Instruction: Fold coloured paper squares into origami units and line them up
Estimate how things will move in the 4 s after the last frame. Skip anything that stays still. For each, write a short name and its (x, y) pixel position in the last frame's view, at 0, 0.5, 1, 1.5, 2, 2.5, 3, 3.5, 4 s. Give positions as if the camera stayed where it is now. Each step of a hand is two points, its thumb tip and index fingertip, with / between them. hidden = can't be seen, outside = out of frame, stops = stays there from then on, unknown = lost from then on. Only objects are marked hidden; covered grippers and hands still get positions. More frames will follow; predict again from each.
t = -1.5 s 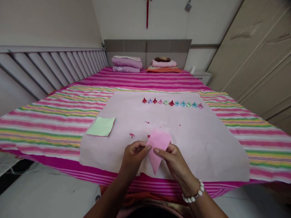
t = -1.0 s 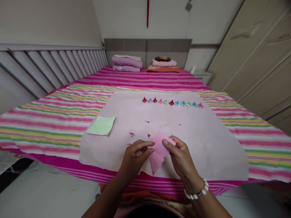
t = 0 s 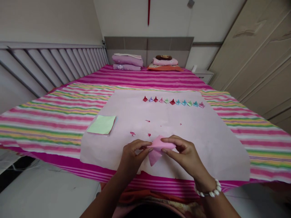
pink origami paper: (158, 148) (160, 157) (161, 156) (157, 147) (155, 148) (147, 158) (157, 153) (155, 153) (153, 159)
left hand: (151, 148)/(153, 145) (154, 150)/(152, 155) (155, 151)/(150, 156) (149, 146)/(147, 151) (153, 150)/(152, 151) (145, 132)/(148, 138) (152, 146)/(145, 157) (149, 149)/(141, 161) (155, 140)/(148, 149)
right hand: (163, 148)/(161, 140) (163, 148)/(165, 148) (158, 143)/(160, 145) (163, 144)/(158, 137) (154, 149)/(158, 154) (148, 159)/(157, 162) (154, 147)/(161, 154) (155, 146)/(164, 154) (152, 153)/(165, 159)

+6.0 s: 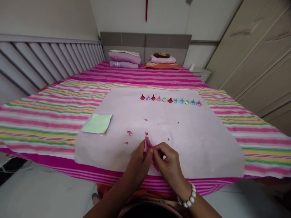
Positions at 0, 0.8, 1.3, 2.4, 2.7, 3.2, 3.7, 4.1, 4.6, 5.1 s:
pink origami paper: (151, 151) (152, 156) (152, 154) (149, 159) (148, 160) (152, 161) (152, 158) (152, 163) (151, 157) (148, 148)
left hand: (152, 149)/(154, 144) (148, 153)/(154, 145) (147, 151)/(152, 143) (150, 142)/(153, 149) (150, 142)/(148, 151) (155, 156)/(145, 162) (156, 157)/(156, 158) (155, 156)/(152, 159) (144, 143)/(144, 147) (145, 143)/(142, 150)
right hand: (154, 149)/(153, 155) (161, 152)/(152, 150) (162, 153)/(155, 151) (153, 151)/(156, 156) (152, 152)/(157, 158) (153, 152)/(155, 153) (154, 147)/(157, 151) (155, 152)/(158, 156) (158, 149)/(161, 154) (157, 152)/(160, 156)

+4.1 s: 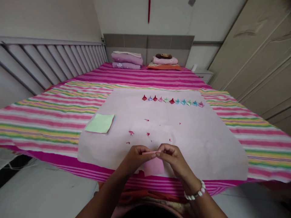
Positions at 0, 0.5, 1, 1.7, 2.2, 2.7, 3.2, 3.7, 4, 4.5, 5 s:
pink origami paper: (153, 162) (153, 157) (150, 147) (157, 145) (158, 147) (159, 147) (158, 148) (158, 149) (157, 150) (154, 149) (155, 152)
left hand: (157, 156)/(153, 158) (146, 143)/(146, 147) (147, 143)/(143, 150) (153, 152)/(145, 144) (153, 150)/(153, 146) (153, 151)/(156, 150) (151, 150)/(148, 144) (152, 152)/(154, 145) (152, 154)/(155, 155) (148, 152)/(152, 151) (146, 155)/(152, 152)
right hand: (156, 152)/(160, 156) (160, 149)/(162, 154) (159, 152)/(162, 156) (156, 149)/(157, 150) (155, 151)/(156, 153) (155, 151)/(157, 154) (154, 153)/(156, 155) (154, 153)/(155, 155) (157, 157)/(156, 150) (159, 157)/(157, 148) (162, 156)/(159, 153)

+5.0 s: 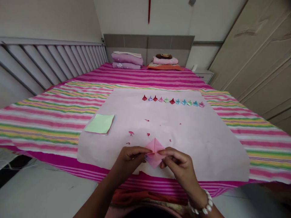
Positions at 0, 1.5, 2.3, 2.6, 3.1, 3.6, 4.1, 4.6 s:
left hand: (146, 155)/(153, 153) (152, 160)/(151, 147) (144, 152)/(147, 144) (143, 151)/(147, 140) (143, 150)/(148, 148) (148, 152)/(142, 137) (152, 151)/(150, 155) (147, 144)/(147, 156)
right hand: (163, 157)/(159, 154) (155, 156)/(156, 155) (155, 159)/(154, 156) (154, 159)/(151, 158) (154, 159)/(150, 160) (154, 157)/(162, 134) (154, 155)/(159, 135) (152, 154)/(157, 135)

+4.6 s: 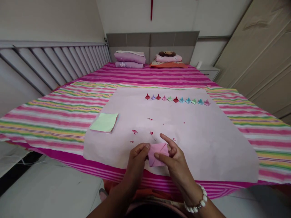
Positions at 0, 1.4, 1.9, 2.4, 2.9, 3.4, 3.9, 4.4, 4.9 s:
pink origami paper: (158, 154) (153, 145) (162, 160) (158, 152) (158, 153) (162, 158) (161, 160) (158, 158) (155, 159)
left hand: (151, 143)/(150, 154) (152, 145)/(153, 143) (158, 161)/(159, 160) (158, 153)/(157, 154) (155, 152)/(158, 153) (150, 154)/(158, 158) (150, 157)/(162, 161) (155, 156)/(155, 142) (155, 148)/(150, 158)
right hand: (156, 152)/(160, 134) (162, 156)/(160, 135) (163, 160)/(163, 159) (159, 151)/(161, 152) (159, 153)/(162, 154) (167, 156)/(165, 149) (159, 156)/(159, 155) (160, 151)/(161, 157) (156, 150)/(160, 159)

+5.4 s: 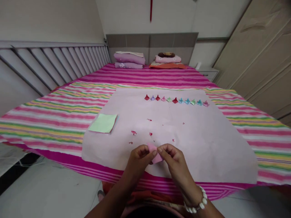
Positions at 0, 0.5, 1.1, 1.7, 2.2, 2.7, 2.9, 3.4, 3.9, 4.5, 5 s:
pink origami paper: (155, 154) (153, 150) (153, 154) (158, 159) (157, 146) (155, 148) (157, 153) (158, 152) (156, 149) (155, 150) (162, 153)
left hand: (158, 151)/(155, 155) (152, 148)/(150, 157) (150, 149)/(142, 158) (154, 153)/(147, 161) (156, 149)/(152, 141) (156, 148)/(161, 146) (155, 150)/(158, 143) (157, 149)/(159, 143) (156, 146)/(153, 137) (155, 142)/(151, 149) (160, 158)/(156, 166)
right hand: (157, 147)/(158, 154) (158, 149)/(164, 158) (165, 150)/(160, 154) (159, 152)/(159, 155) (160, 147)/(159, 153) (159, 148)/(154, 149) (162, 149)/(157, 147) (164, 152)/(159, 151) (156, 149)/(158, 151) (156, 148)/(156, 156) (163, 144)/(168, 151)

